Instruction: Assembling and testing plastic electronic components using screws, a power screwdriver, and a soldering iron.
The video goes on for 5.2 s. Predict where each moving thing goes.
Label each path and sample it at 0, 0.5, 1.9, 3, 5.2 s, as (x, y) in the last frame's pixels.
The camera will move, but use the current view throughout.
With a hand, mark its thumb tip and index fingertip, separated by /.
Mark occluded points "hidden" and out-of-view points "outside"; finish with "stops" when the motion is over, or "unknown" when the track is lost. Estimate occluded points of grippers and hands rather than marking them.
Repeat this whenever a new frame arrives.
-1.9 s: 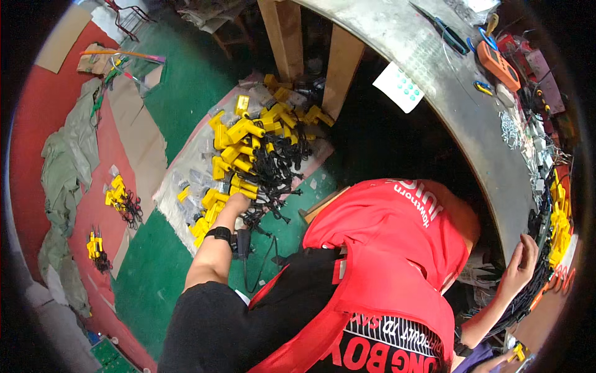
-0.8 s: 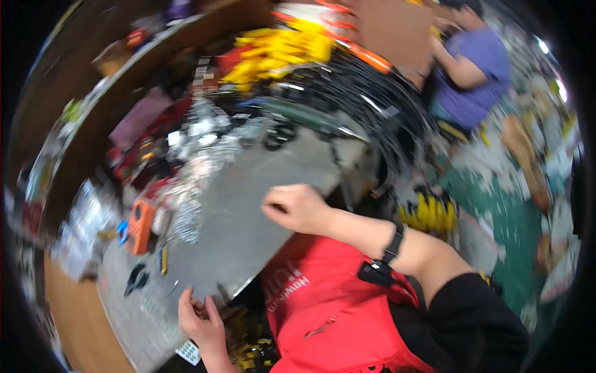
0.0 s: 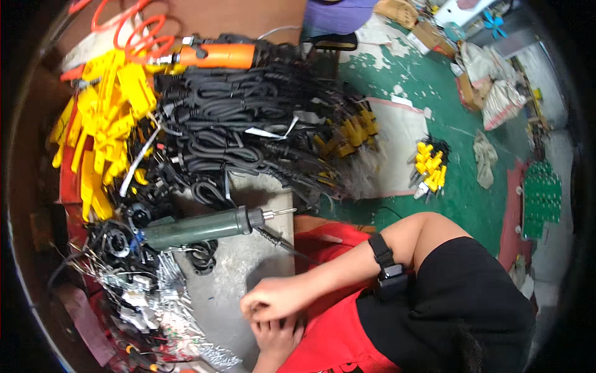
wooden stool with purple cushion: hidden hidden (347, 262) (339, 272) (339, 272)
assembled yellow welding tool with black cord: hidden hidden hidden (361, 319) (393, 322)
left hand: (297, 320)/(291, 304) (292, 311)/(292, 294) (480, 175)/(477, 171) (431, 277)/(427, 280) (429, 280)/(425, 280)
right hand: (260, 320)/(254, 315) (421, 257)/(421, 254) (343, 250)/(337, 248) (355, 296)/(345, 298) (385, 303)/(377, 305)

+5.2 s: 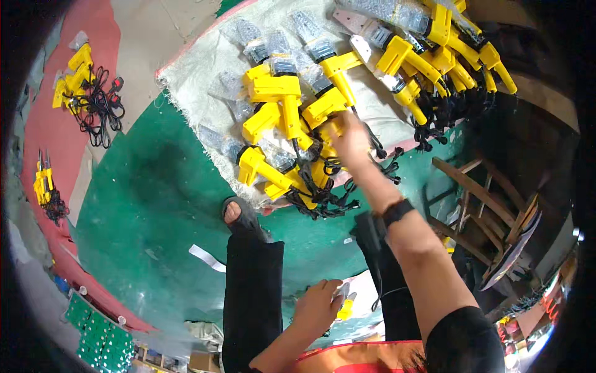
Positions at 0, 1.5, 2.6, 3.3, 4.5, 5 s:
assembled yellow welding tool with black cord: (324, 107) (425, 106) hidden hidden hidden hidden
left hand: (340, 297)/(339, 284) (282, 311)/(283, 299) (515, 280)/(515, 273) (523, 303)/(522, 299) unknown
right hand: (322, 130)/(337, 115) (410, 303)/(410, 295) unknown

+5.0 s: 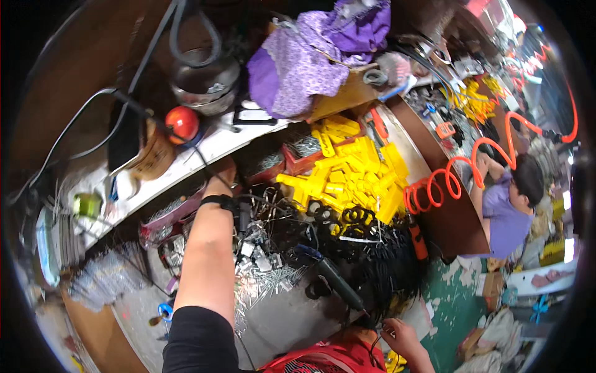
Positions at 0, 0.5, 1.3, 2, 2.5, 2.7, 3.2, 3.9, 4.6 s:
left hand: (227, 158)/(221, 153) (239, 199)/(230, 185) (244, 293)/(244, 276) (253, 317)/(253, 303) (256, 361)/(252, 357) (253, 362)/(248, 360) (263, 357)/(265, 343) (262, 361)/(263, 346) (261, 363)/(258, 348)
right hand: (383, 331)/(384, 322) (361, 321)/(362, 309) (312, 138)/(315, 128) (352, 225)/(339, 214) (344, 274)/(341, 270) (343, 323)/(342, 318) (340, 352)/(341, 347) (296, 299)/(296, 294) (297, 274)/(299, 269)

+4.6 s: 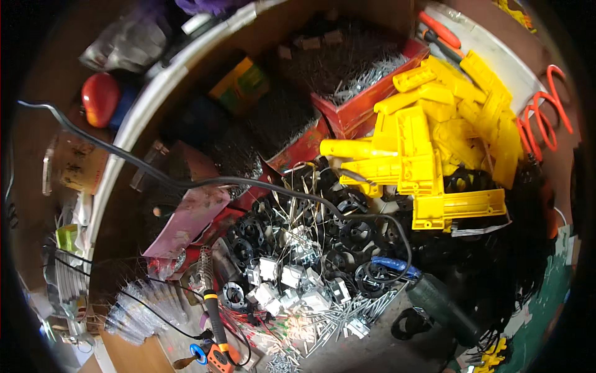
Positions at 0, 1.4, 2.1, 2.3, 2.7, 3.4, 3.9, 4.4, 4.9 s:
bubble-wrapped metal heating plate with wires: hidden hidden (128, 309) (129, 302) (123, 350) outside outside outside outside
black plastic ring: hidden (400, 359) (400, 359) (400, 359) (400, 359) (415, 325) outside outside outside
left hand: outside outside (145, 314)/(131, 312) (134, 299)/(119, 300) (138, 350)/(114, 349) outside outside outside outside
right hand: (386, 282)/(388, 275) (424, 327)/(427, 315) outside outside outside (434, 310)/(439, 302) outside/(388, 371) outside outside

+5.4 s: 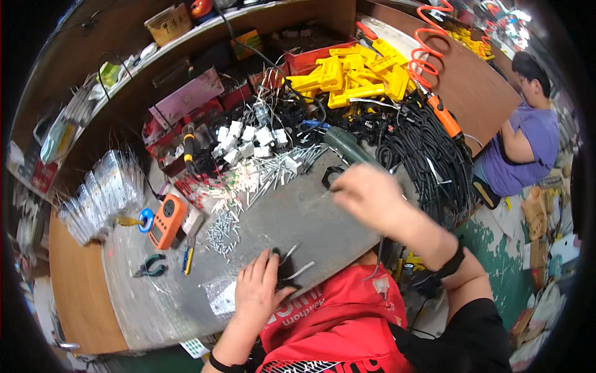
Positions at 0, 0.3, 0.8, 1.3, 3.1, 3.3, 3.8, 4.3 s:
dark green power screwdriver: (352, 149) (352, 149) (358, 139) (359, 159) (359, 159) (359, 159) (359, 159) hidden
black plastic ring: (280, 269) (275, 273) (275, 271) (276, 272) (256, 276) stops
yellow plastic handle housing: (321, 79) (321, 79) (321, 79) (318, 79) (187, 236) (191, 240) (198, 242) (197, 245)
long steel screw: hidden hidden hidden hidden (213, 222) (218, 231) (192, 238) hidden
left hand: (289, 291)/(276, 257) (287, 291)/(273, 259) (289, 292)/(278, 259) (290, 296)/(277, 262) (212, 259)/(205, 234) (217, 254)/(197, 233) (227, 252)/(201, 231) (232, 262)/(217, 234)
right hand: (337, 201)/(337, 188) (367, 174)/(362, 134) (375, 174)/(364, 142) (338, 89)/(331, 80) (206, 209)/(205, 199) (210, 215)/(210, 207) (201, 230)/(192, 210) (257, 219)/(216, 214)

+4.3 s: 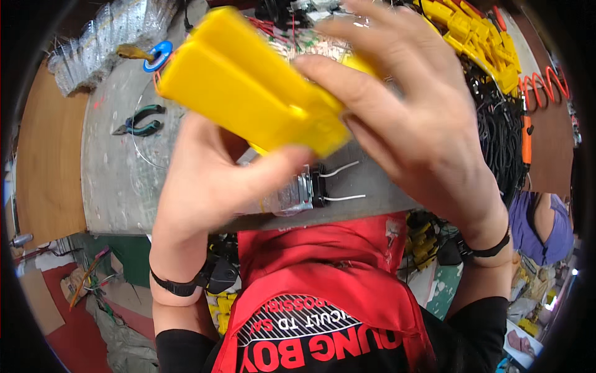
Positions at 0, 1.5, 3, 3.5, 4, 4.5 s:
dark green power screwdriver: hidden (460, 103) (452, 157) (444, 155) (440, 158) (436, 143)
bubble-wrapped metal heating plate with wires: (279, 193) (279, 193) (279, 193) (279, 193) (252, 191) (249, 194)
black plastic ring: (318, 186) hidden hidden hidden (308, 195) (306, 200)
yellow plastic handle housing: (270, 93) (360, 166) (355, 167) (356, 163) (342, 167) (335, 164)
left hand: (309, 153)/(291, 94) (329, 220)/(364, 174) (330, 213)/(363, 155) (333, 219)/(354, 142) (310, 221)/(303, 173) (309, 226)/(297, 177)
right hand: (380, 104)/(330, 58) (460, 137)/(470, 97) (498, 141)/(474, 123) (491, 145)/(468, 122) (488, 144)/(466, 128) (482, 119)/(455, 105)

